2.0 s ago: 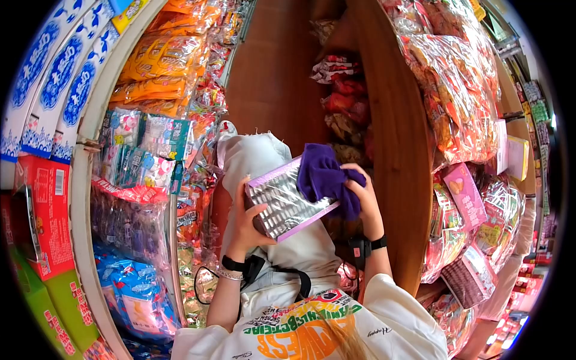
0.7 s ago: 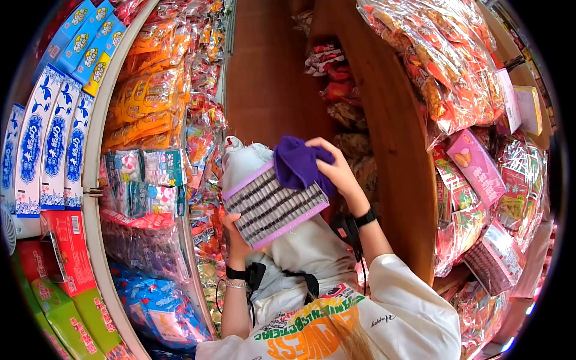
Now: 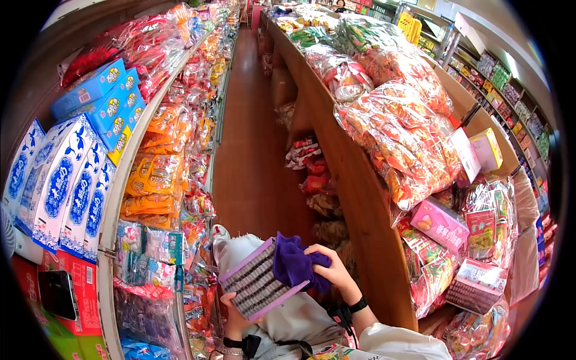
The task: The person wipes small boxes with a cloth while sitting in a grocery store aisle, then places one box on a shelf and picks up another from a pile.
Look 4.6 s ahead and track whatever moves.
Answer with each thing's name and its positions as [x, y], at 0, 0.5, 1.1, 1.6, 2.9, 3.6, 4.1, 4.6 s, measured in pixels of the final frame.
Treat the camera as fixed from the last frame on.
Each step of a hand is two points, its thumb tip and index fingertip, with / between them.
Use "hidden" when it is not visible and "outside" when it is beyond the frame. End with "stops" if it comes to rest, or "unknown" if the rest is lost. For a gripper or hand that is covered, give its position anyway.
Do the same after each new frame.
lilac candy box: [263, 278] [263, 273] [259, 271] [256, 271] [254, 279] [250, 282] stops
purple cloth: [298, 263] [298, 261] [286, 264] [270, 270] [280, 264] [269, 266] [254, 265] [253, 266]
left hand: [272, 317]/[234, 290] [275, 312]/[246, 273] [285, 287]/[260, 252] [235, 279]/[227, 263] [230, 280]/[224, 257] [231, 286]/[226, 267] stops
right hand: [311, 266]/[304, 254] [306, 260]/[302, 249] [289, 286]/[279, 270] [265, 300]/[251, 282] [260, 286]/[257, 272] [254, 288]/[247, 274] [249, 286]/[242, 273] [251, 283]/[243, 270]

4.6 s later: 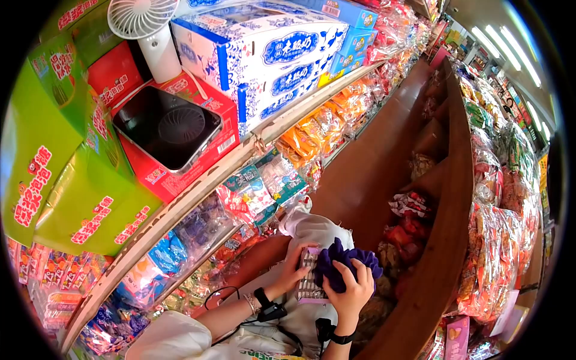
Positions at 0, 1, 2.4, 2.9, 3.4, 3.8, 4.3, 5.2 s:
lilac candy box: [322, 275] [325, 276] [329, 277] stops
purple cloth: [347, 265] [348, 265] [354, 264] [344, 265] [359, 264] [347, 266] [360, 264] [349, 268]
left hand: [309, 266]/[313, 242] [311, 268]/[316, 244] [314, 272]/[317, 248] [313, 271]/[316, 249] [315, 273]/[316, 247] [314, 273]/[316, 247] [318, 276]/[321, 250] [309, 272]/[314, 249]
right hand: [328, 276]/[337, 262] [331, 277]/[340, 263] [343, 275]/[352, 263] [328, 277]/[337, 264] [351, 274]/[362, 261] [324, 276]/[342, 265] [350, 273]/[361, 265] [336, 278]/[344, 268]

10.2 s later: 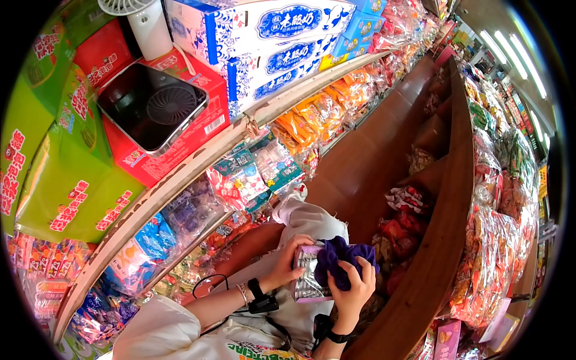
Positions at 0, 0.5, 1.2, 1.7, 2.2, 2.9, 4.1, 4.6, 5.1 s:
right hand: [332, 271]/[342, 262] [326, 283]/[331, 272] [333, 268]/[343, 260] [326, 284]/[332, 273] [334, 267]/[345, 259] [329, 269]/[338, 263] [328, 282]/[335, 273] [332, 271]/[342, 263] [334, 269]/[344, 262]

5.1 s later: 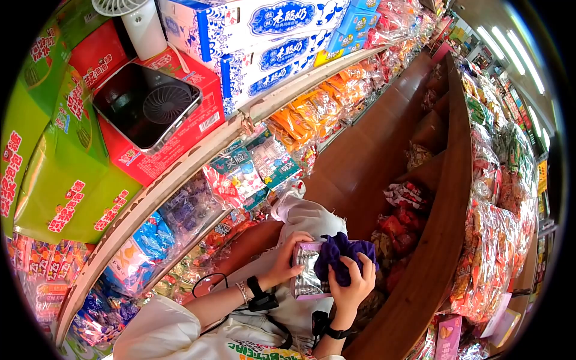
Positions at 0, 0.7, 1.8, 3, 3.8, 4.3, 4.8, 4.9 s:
purple cloth: [345, 257] [346, 257] [344, 256] [337, 260] [332, 262] [335, 258] stops
right hand: [333, 266]/[344, 258] [334, 263]/[345, 256] [333, 265]/[343, 258] [320, 274]/[328, 267] [316, 282]/[322, 273] [319, 267]/[329, 260] [317, 271]/[326, 264] [324, 268]/[332, 261]

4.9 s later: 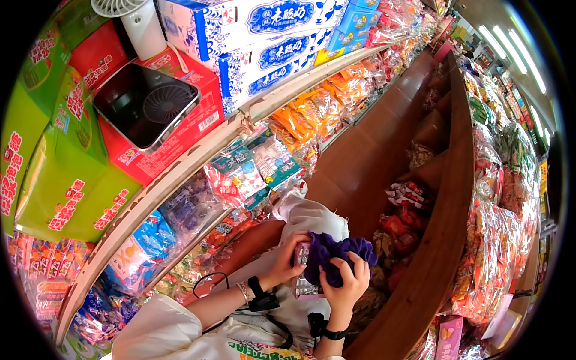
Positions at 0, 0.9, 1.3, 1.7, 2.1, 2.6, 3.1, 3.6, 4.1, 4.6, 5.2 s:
lilac candy box: [326, 269] [328, 270] [326, 271] [328, 269] [322, 269] [332, 266] [333, 271] [322, 269] [352, 283] [334, 292] [332, 277]
purple cloth: [337, 257] [361, 255] [354, 265] [355, 261] [350, 257] [337, 263] [368, 262] [357, 291] [403, 288] [390, 285] [366, 290]
left hand: [305, 265]/[308, 236] [310, 268]/[314, 240] [308, 267]/[312, 240] [309, 264]/[312, 238] [302, 261]/[306, 237] [301, 260]/[303, 233] [310, 263]/[312, 238] [294, 254]/[300, 236] [315, 294]/[324, 257] [318, 276]/[322, 251] [316, 278]/[324, 252]
right hand: [324, 268]/[333, 261] [358, 260]/[368, 257] [348, 281]/[359, 275] [350, 272]/[361, 267] [330, 260]/[341, 252] [317, 279]/[325, 267] [373, 257]/[378, 252] [358, 291]/[360, 287] [417, 301]/[414, 292] [393, 296]/[399, 287] [372, 287]/[377, 285]

